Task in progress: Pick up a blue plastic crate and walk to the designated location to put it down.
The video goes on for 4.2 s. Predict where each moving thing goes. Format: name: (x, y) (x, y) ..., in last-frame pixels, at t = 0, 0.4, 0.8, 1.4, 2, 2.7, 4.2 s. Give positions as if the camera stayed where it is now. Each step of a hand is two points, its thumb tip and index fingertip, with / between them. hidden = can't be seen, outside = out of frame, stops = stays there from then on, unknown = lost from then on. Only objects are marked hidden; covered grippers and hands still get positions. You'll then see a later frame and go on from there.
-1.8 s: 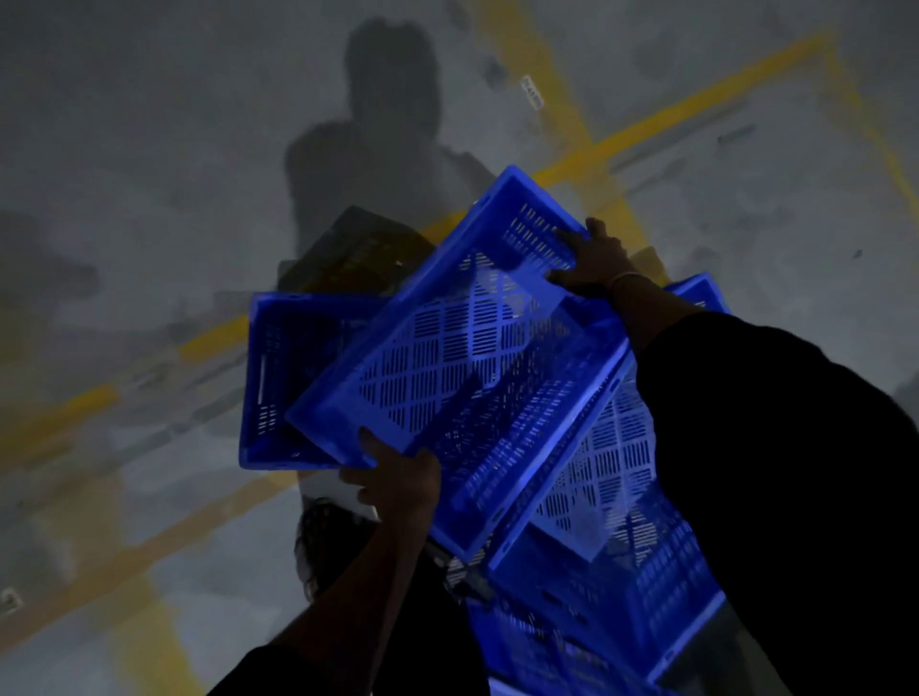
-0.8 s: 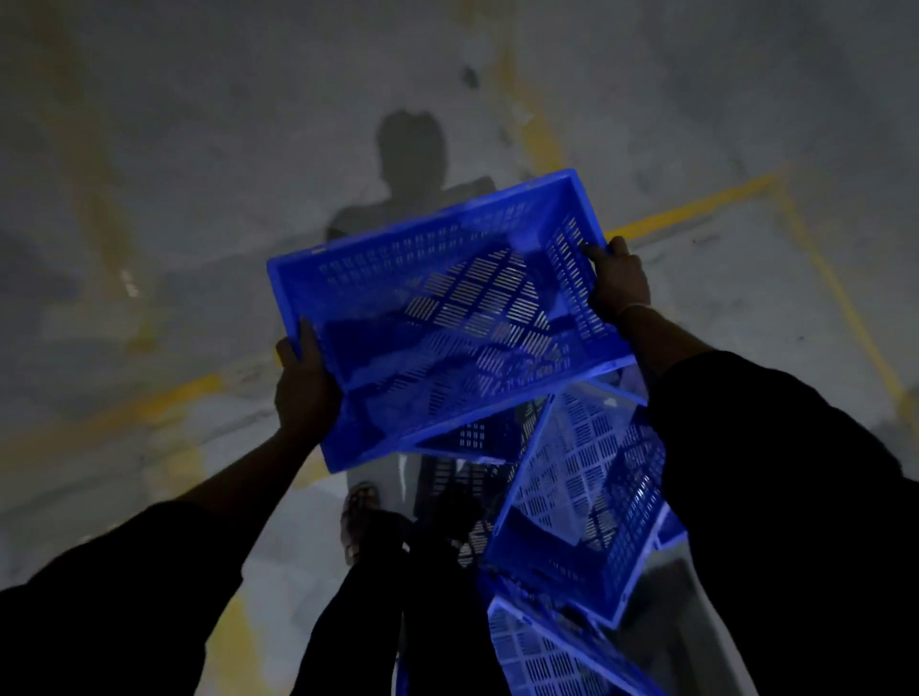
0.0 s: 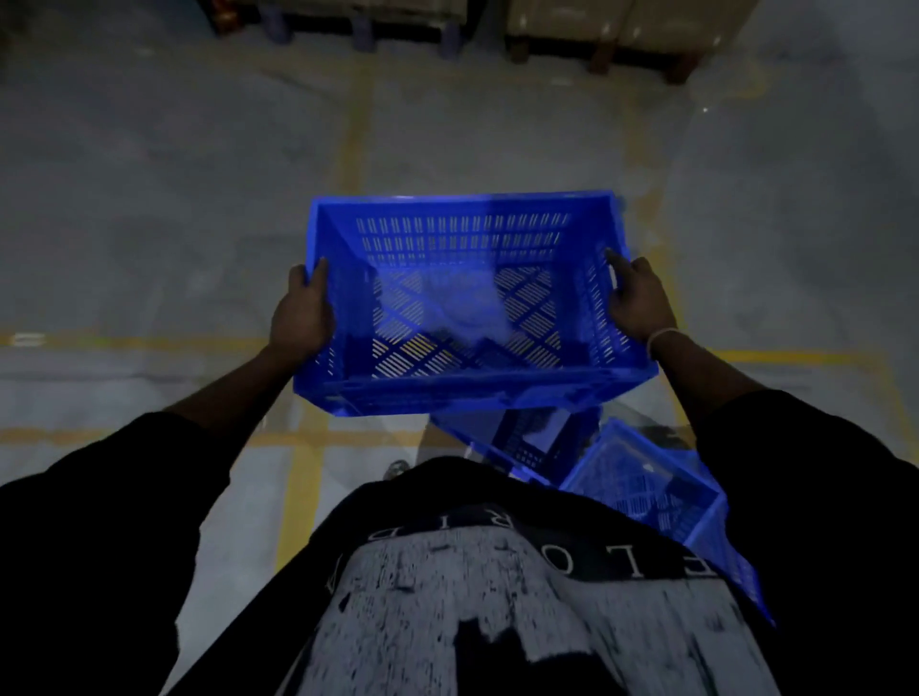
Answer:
blue plastic crate: (471, 301) (284, 288) outside outside outside outside outside
left hand: (331, 307)/(319, 262) (129, 338)/(101, 293) outside outside outside outside outside
right hand: (615, 291)/(613, 253) (436, 238)/(425, 192) (172, 218)/(157, 180) outside outside outside outside

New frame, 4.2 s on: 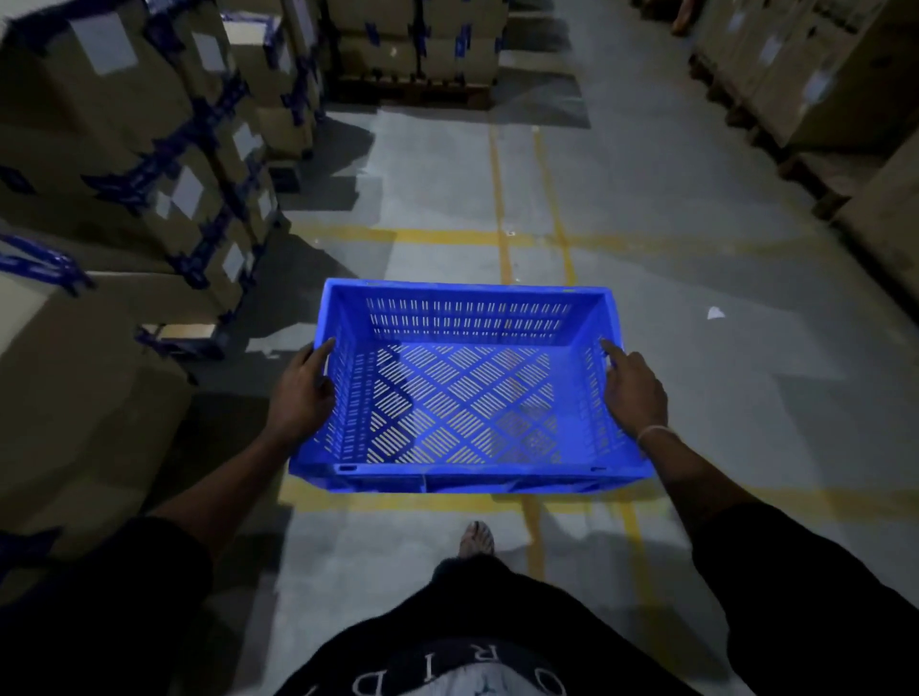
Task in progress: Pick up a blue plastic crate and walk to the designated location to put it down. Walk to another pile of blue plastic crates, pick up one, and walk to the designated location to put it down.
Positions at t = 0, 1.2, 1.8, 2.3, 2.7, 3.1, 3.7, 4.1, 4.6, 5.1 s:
blue plastic crate: (470, 385) (455, 218) (460, 241) (461, 273) (462, 277) (460, 268) stops
left hand: (326, 390)/(330, 345) (380, 142)/(378, 123) (405, 178)/(406, 168) (415, 229)/(416, 218) (417, 236)/(419, 225) (427, 223)/(425, 214) (454, 128)/(454, 120) (488, 101)/(496, 92) (518, 123)/(536, 121) (547, 190)/(576, 196)
right hand: (611, 372)/(608, 344) (527, 149)/(526, 133) (515, 185)/(516, 171) (505, 234)/(506, 221) (503, 242)/(503, 228) (499, 228)/(502, 219) (508, 141)/(521, 135) (531, 118)/(554, 114) (541, 149)/(570, 159) (527, 226)/(547, 259)

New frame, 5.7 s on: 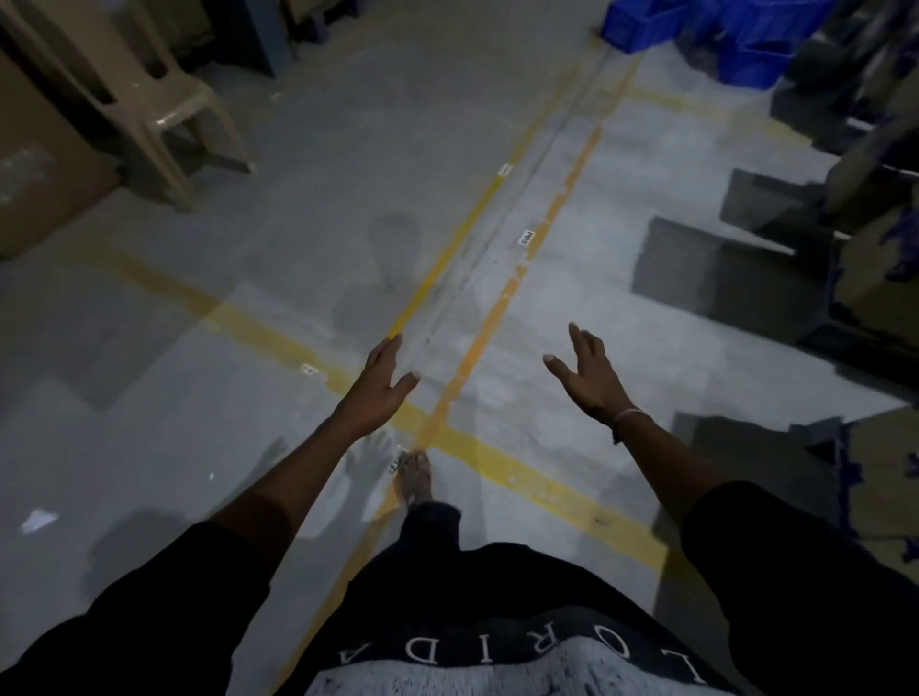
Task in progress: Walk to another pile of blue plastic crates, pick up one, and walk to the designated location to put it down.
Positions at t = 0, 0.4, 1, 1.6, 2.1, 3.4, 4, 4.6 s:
left hand: (417, 373)/(401, 336) (462, 241)/(456, 215) (551, 129)/(548, 113) (608, 35)/(603, 25) outside outside outside outside
right hand: (547, 356)/(573, 326) (576, 252)/(607, 242) (646, 149)/(672, 153) (691, 43)/(713, 49) outside outside outside outside

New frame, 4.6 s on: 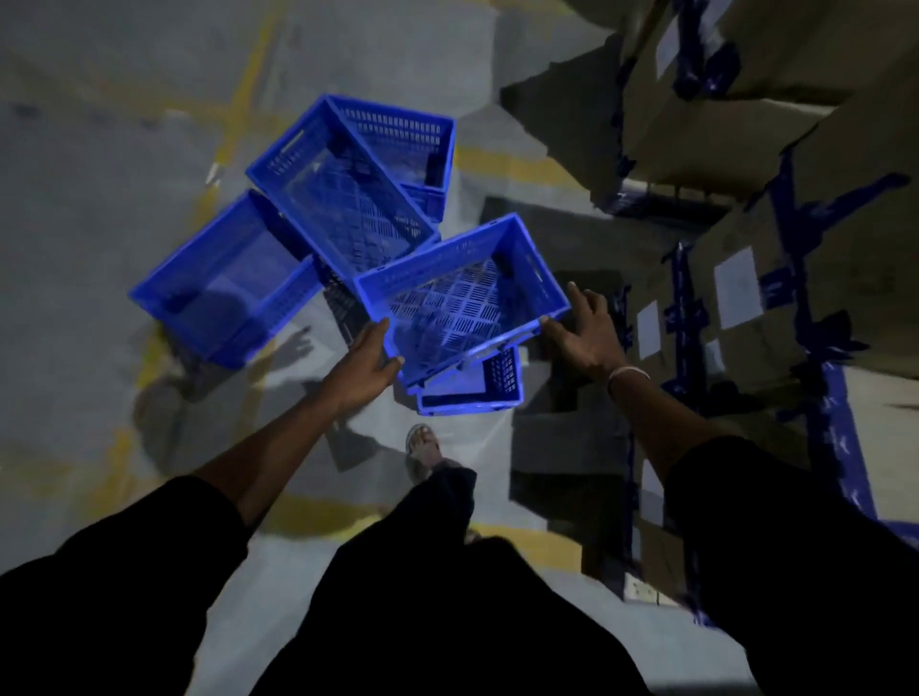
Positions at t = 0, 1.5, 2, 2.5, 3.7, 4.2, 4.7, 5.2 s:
blue plastic crate: (462, 299) (455, 294) (413, 302) (339, 389) outside outside outside outside
left hand: (404, 356)/(389, 319) (364, 327)/(348, 296) (296, 390)/(257, 354) (258, 570)/(213, 555) outside outside outside outside
right hand: (542, 319)/(571, 291) (550, 261)/(536, 235) (527, 220)/(507, 196) (412, 243)/(378, 232) outside outside outside outside

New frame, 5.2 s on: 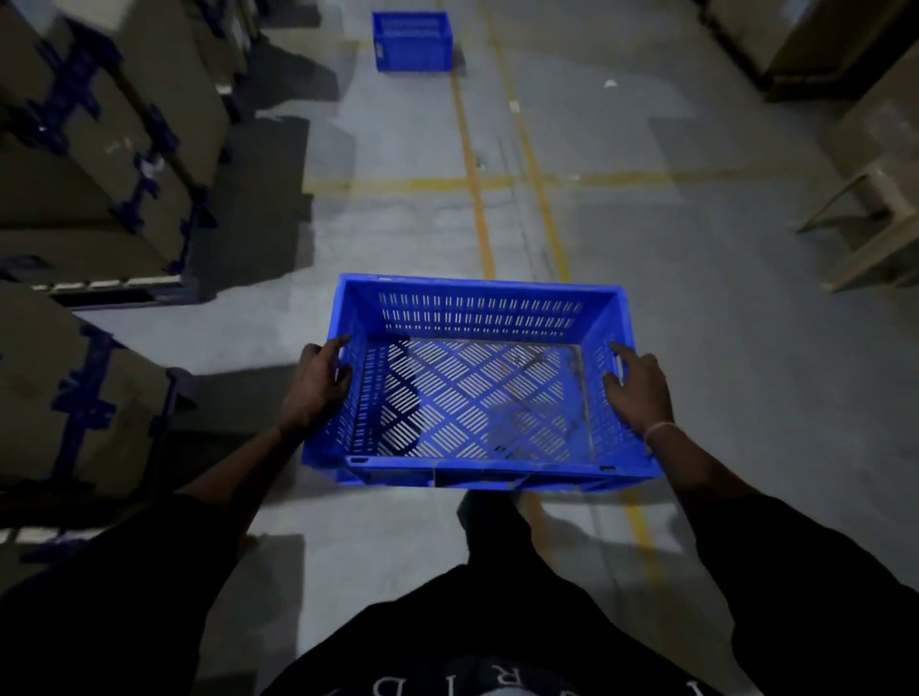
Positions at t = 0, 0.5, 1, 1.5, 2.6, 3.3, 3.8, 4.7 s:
blue plastic crate: (482, 382) (467, 217) (424, 111) (412, 43) outside outside outside outside
left hand: (350, 372)/(347, 339) (360, 206)/(354, 184) (338, 93)/(332, 74) (336, 23)/(332, 8) outside outside outside outside
right hand: (608, 377)/(615, 347) (567, 195)/(571, 175) (506, 94)/(511, 79) (481, 25)/(486, 14) outside outside outside outside

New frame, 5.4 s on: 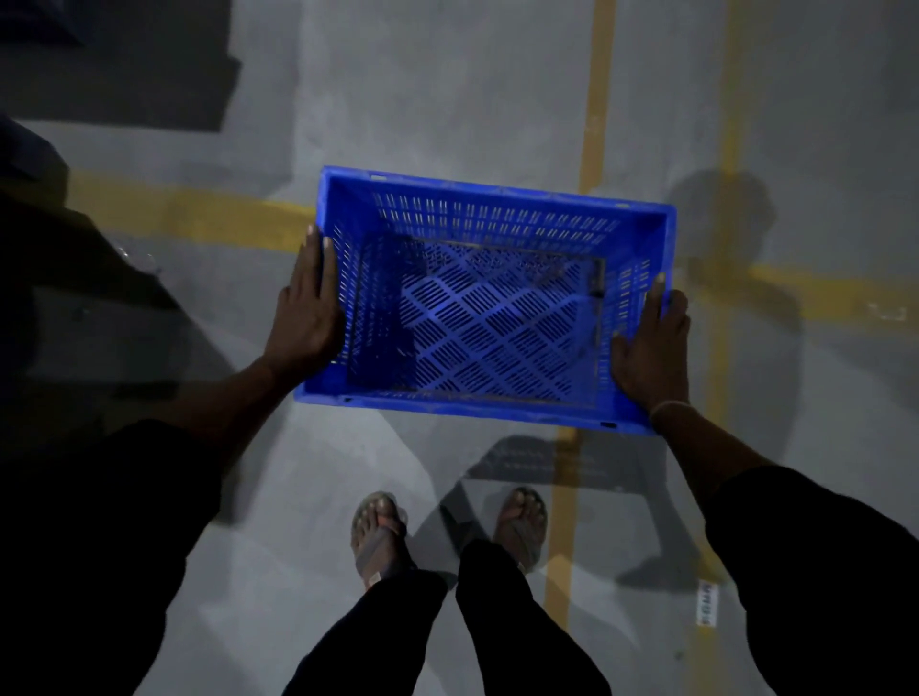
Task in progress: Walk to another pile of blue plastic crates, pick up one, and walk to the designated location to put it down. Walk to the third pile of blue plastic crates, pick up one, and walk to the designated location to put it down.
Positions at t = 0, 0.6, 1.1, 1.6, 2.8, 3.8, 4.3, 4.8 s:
left hand: (349, 300)/(327, 246) (355, 309)/(336, 246) (430, 341)/(405, 221) unknown
right hand: (617, 333)/(661, 281) (607, 328)/(652, 278) (654, 365)/(712, 292) outside unknown

